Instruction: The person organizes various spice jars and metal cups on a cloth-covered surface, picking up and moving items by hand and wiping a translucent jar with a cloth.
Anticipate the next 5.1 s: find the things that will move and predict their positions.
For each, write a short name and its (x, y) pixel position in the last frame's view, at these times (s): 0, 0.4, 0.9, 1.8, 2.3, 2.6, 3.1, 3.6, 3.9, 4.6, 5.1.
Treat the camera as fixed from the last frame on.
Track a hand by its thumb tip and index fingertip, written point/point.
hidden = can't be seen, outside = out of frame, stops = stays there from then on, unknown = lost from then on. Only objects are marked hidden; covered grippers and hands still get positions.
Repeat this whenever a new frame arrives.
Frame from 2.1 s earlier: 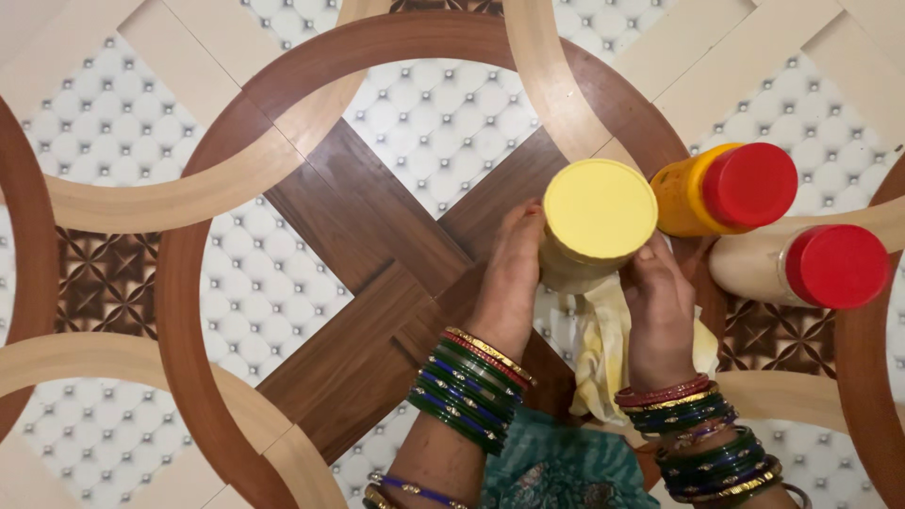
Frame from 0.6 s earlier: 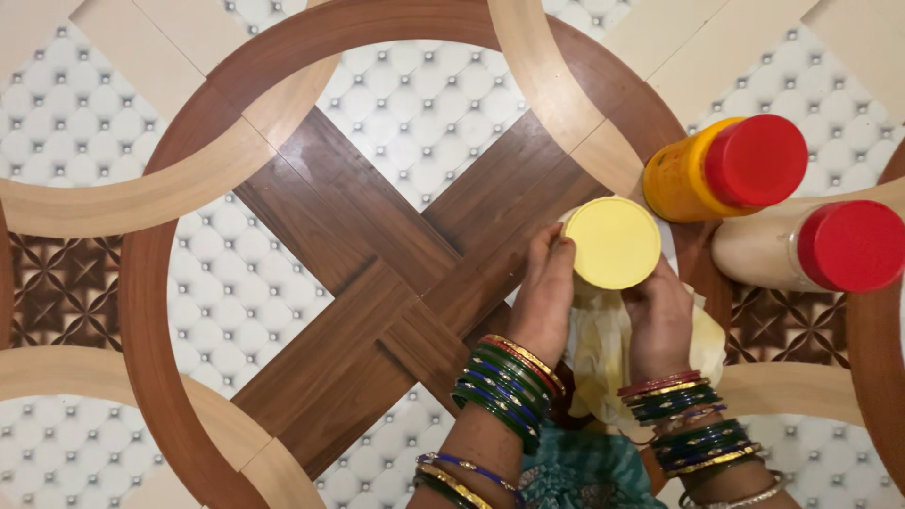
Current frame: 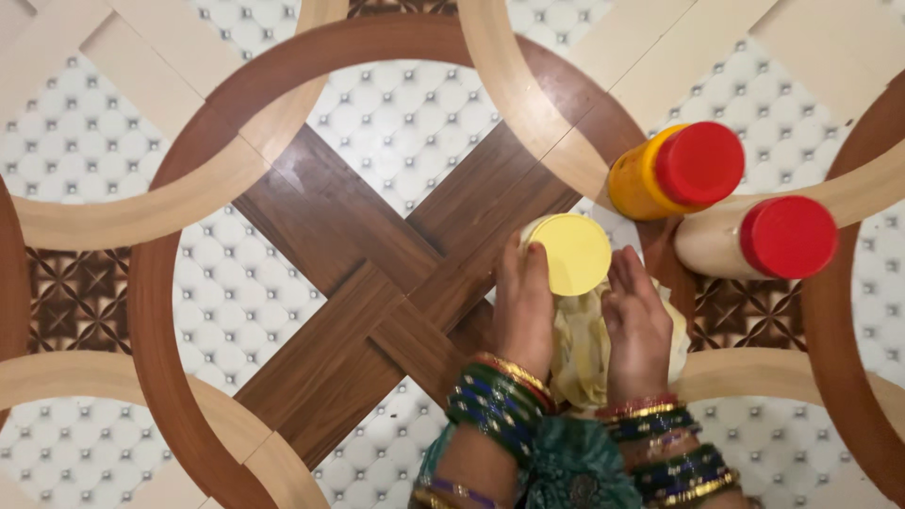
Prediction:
small jar with yellow lid: (564, 254) (497, 308) stops
left hand: (531, 247)/(520, 234) (689, 372)/(653, 296) outside unknown
right hand: (622, 293)/(625, 248) (721, 373)/(681, 311) outside unknown

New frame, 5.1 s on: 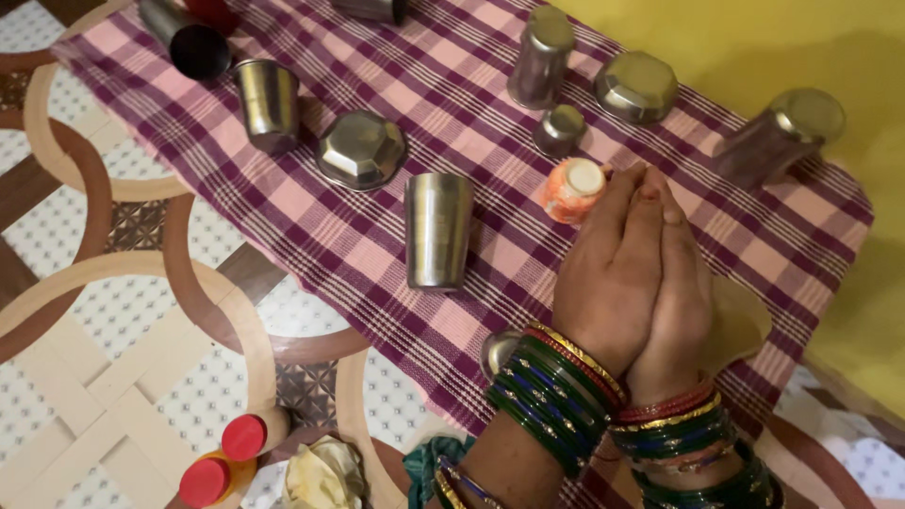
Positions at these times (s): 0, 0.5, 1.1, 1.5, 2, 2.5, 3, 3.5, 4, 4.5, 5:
translucent jar with dark brown lid: (735, 322) (735, 322) (735, 322) (735, 322) (644, 331) (642, 308) (653, 261) (663, 242) (621, 236) (442, 289) (241, 389)
left hand: (646, 193)/(640, 170) (701, 261)/(701, 226) (683, 312)/(651, 260) (632, 335)/(597, 298) (601, 346)/(586, 310) (591, 248)/(596, 242) (596, 221)/(595, 210) (602, 230)/(590, 217) (548, 244)/(533, 217) (321, 341)/(346, 285) (93, 479)/(159, 395)
right hand: (677, 223)/(650, 175) (735, 281)/(702, 232) (711, 332)/(713, 284) (647, 342)/(687, 313) (630, 350)/(670, 319) (721, 306)/(692, 271) (742, 284)/(695, 250) (758, 269)/(688, 275) (712, 266)/(654, 260) (517, 320)/(475, 277) (283, 426)/(303, 352)

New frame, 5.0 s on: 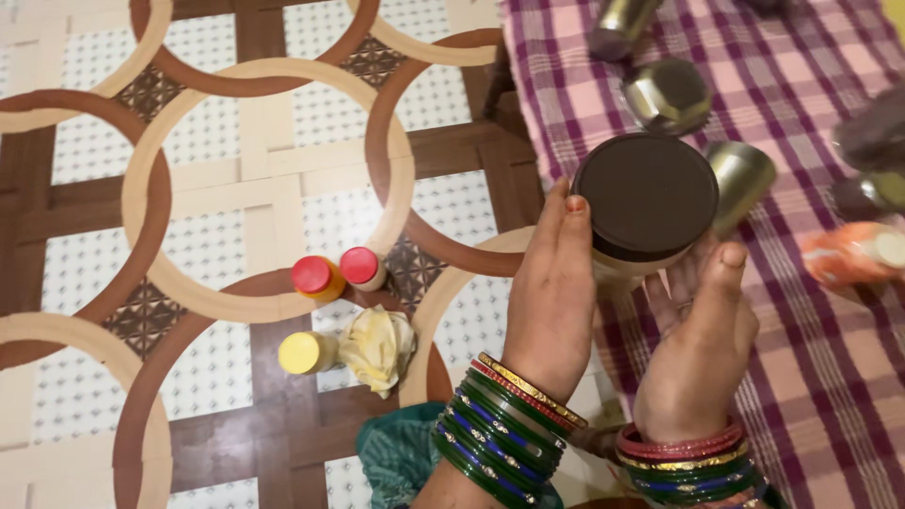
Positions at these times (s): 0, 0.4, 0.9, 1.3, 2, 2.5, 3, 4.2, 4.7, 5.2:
translucent jar with dark brown lid: (639, 215) (448, 179) (305, 108) (263, 83) (316, 81) (319, 96) (313, 114) (188, 187) (153, 206) (200, 196)
left hand: (574, 204)/(563, 183) (445, 178)/(460, 168) (337, 133)/(363, 128) (304, 115)/(329, 113) (336, 112)/(348, 121) (337, 121)/(344, 128) (344, 143)/(346, 149) (230, 220)/(235, 227) (179, 234)/(193, 243) (266, 212)/(249, 225)
right hand: (743, 253)/(698, 217) (583, 214)/(562, 186) (450, 142)/(452, 136) (411, 121)/(402, 125) (421, 104)/(415, 110) (408, 104)/(404, 112) (415, 122)/(410, 135) (285, 190)/(281, 192) (242, 204)/(241, 205) (320, 189)/(317, 198)

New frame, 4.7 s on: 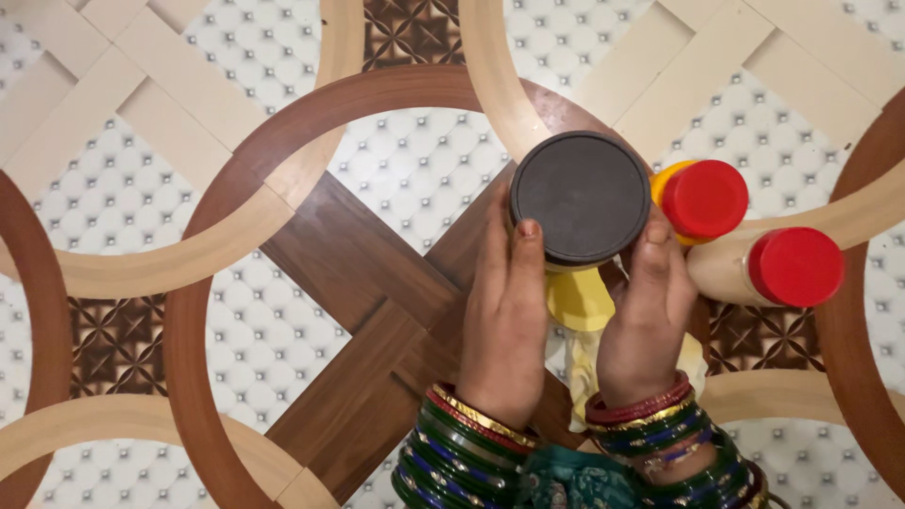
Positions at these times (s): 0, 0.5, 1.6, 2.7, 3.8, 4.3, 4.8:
translucent jar with dark brown lid: (580, 205) (716, 280) (719, 303) (714, 281) (723, 301) (709, 296) (702, 303)
pale yellow and white cloth: (583, 370) (583, 370) (583, 370) (583, 370) hidden (665, 439) (765, 424)
left hand: (524, 218)/(504, 188) (715, 331)/(618, 254) (766, 364)/(662, 257) (765, 340)/(667, 244) (767, 367)/(670, 258) (763, 360)/(659, 258) (767, 370)/(640, 266)
right hand: (664, 232)/(633, 190) (821, 326)/(763, 298) (711, 389)/(738, 363) (618, 432)/(688, 397) (623, 367)/(641, 328) (658, 372)/(664, 379) (715, 396)/(726, 359)

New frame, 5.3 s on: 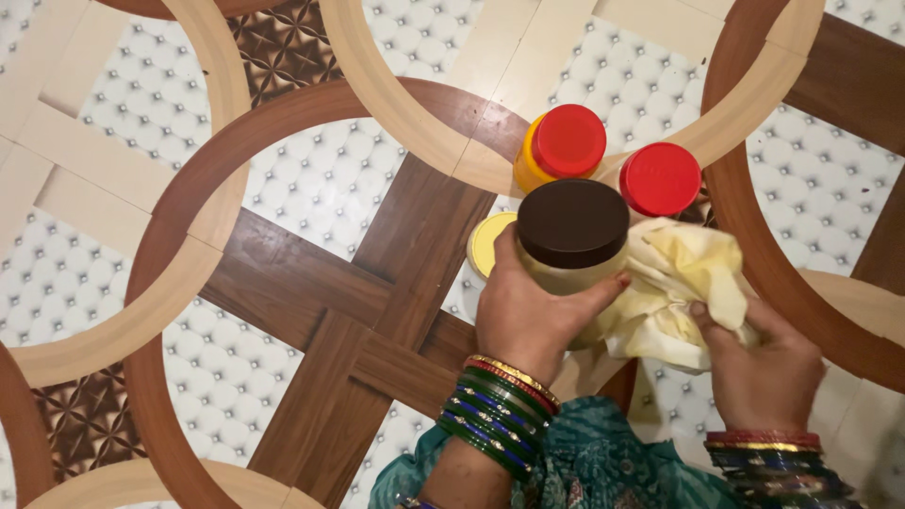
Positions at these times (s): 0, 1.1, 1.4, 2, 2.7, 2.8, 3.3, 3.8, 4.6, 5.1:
translucent jar with dark brown lid: (571, 240) (627, 283) (625, 289) (636, 282) (644, 290) (645, 295) (624, 317) (650, 314) (690, 329) (635, 321)
pale yellow and white cloth: (673, 293) (690, 251) (685, 235) (692, 226) (725, 257) (728, 256) (699, 222) (743, 253) (747, 310) (712, 194)
left hand: (624, 282)/(521, 226) (638, 242)/(554, 229) (663, 229)/(570, 198) (602, 196)/(557, 162) (663, 217)/(558, 174) (657, 217)/(566, 176) (698, 270)/(583, 207) (698, 257)/(588, 208) (788, 369)/(644, 225) (676, 399)/(640, 241)
right hand: (698, 308)/(720, 284) (801, 263)/(692, 203) (761, 311)/(698, 211) (750, 308)/(714, 199) (878, 245)/(700, 179) (886, 247)/(697, 182) (787, 388)/(719, 231) outside/(719, 190) (830, 279)/(763, 220) (723, 375)/(707, 285)

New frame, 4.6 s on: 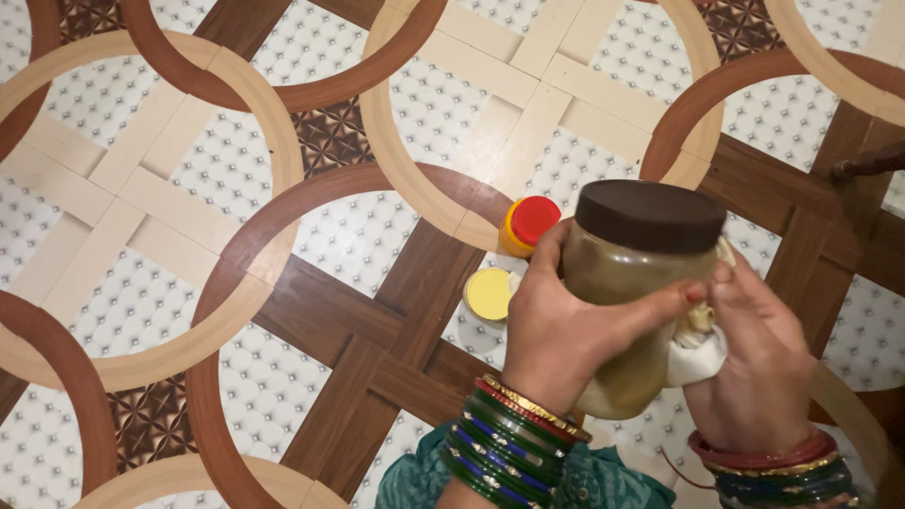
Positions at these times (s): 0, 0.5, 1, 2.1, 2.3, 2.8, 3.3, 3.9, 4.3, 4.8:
translucent jar with dark brown lid: (633, 290) (597, 297) (600, 296) (669, 282) (706, 287) (827, 310) outside outside outside outside
pale yellow and white cloth: (700, 332) (667, 232) (671, 267) (505, 338) stops
left hand: (691, 299)/(604, 223) (628, 361)/(600, 235) (630, 362)/(599, 237) (714, 342)/(613, 221) (751, 354)/(651, 220) (881, 397)/(732, 241) outside outside outside outside
right hand: (732, 264)/(690, 227) (655, 319)/(645, 257) (709, 350)/(669, 278) (795, 334)/(684, 286) (835, 348)/(719, 296) outside/(828, 320) outside outside outside outside

